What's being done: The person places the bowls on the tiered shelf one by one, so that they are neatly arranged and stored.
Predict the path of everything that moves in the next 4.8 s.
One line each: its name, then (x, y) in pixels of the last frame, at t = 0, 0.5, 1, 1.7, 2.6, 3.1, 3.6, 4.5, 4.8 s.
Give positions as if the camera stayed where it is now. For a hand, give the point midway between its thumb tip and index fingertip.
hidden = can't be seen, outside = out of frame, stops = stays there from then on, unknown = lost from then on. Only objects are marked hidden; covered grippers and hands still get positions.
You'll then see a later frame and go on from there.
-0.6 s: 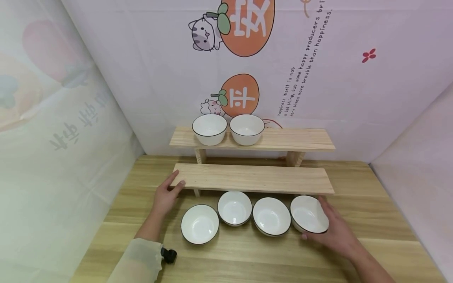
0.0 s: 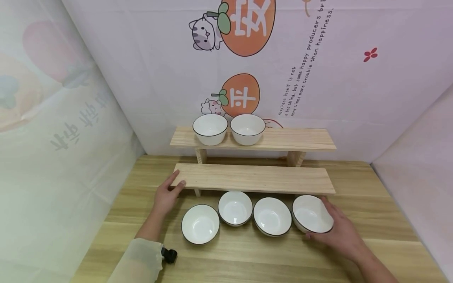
white bowl with dark rim: (312, 215) (315, 211) (317, 205) (315, 190) (313, 167) (313, 154) (305, 144) (291, 134) (287, 132)
right hand: (319, 214) (322, 211) (325, 204) (323, 189) (320, 166) (322, 151) (314, 142) unknown

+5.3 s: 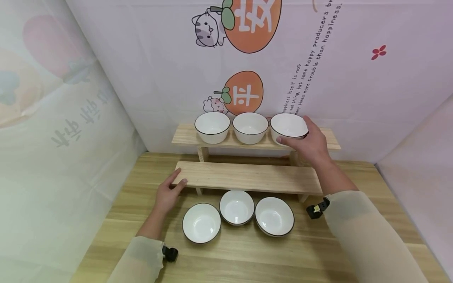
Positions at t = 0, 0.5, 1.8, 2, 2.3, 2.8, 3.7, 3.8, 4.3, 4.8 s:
right hand: (296, 126) (299, 127) (315, 151) (317, 156) (321, 162) (324, 170) (326, 175) (327, 175) unknown

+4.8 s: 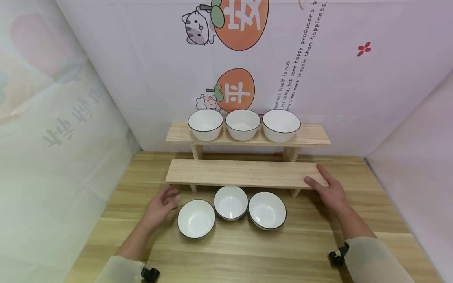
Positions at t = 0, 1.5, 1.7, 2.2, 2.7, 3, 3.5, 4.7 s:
white bowl with dark rim: (196, 219) (194, 217) (194, 212) (198, 203) (204, 196) (210, 191) (223, 186) (254, 175)
left hand: (180, 191) (195, 216) (194, 212) (199, 203) (206, 195) (211, 190) (225, 185) (255, 173)

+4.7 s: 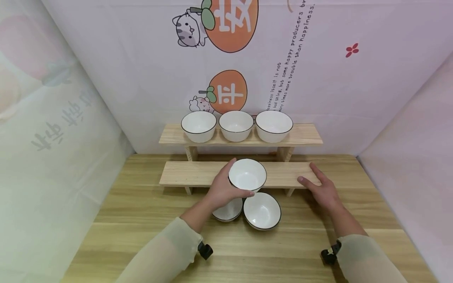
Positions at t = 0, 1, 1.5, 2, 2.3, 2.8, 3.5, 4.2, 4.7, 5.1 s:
white bowl with dark rim: (248, 176) (265, 171) (272, 169) stops
left hand: (249, 174) (266, 168) (273, 166) (276, 164) (277, 163) (273, 163) (263, 166) (256, 173) (249, 176) (242, 179)

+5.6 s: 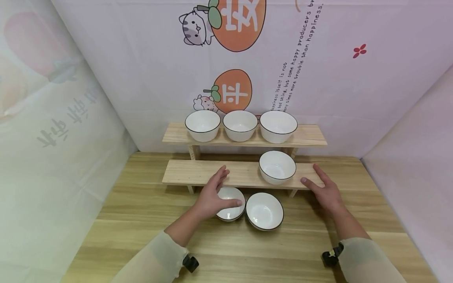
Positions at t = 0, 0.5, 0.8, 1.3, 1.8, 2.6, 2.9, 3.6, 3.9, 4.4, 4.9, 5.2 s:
white bowl with dark rim: (229, 204) (229, 204) (229, 204) (229, 204) (229, 204) (228, 204) (227, 204) (226, 205) (226, 202) (227, 197) (229, 189) (231, 184)
left hand: (238, 183) (227, 190) (224, 194) (223, 200) (226, 203) (231, 204) (230, 204) (228, 205) (228, 203) (229, 198) (230, 190) (232, 185)

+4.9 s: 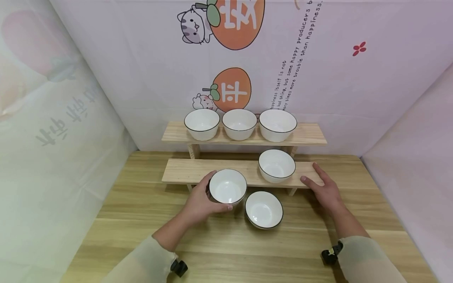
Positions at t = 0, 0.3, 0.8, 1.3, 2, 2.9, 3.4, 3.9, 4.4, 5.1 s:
white bowl with dark rim: (228, 188) (230, 183) (232, 177) (236, 171) (239, 165) stops
left hand: (230, 189) (232, 184) (236, 178) (237, 171) (241, 164) (241, 162) (235, 166) (233, 175) (232, 183) (241, 195)

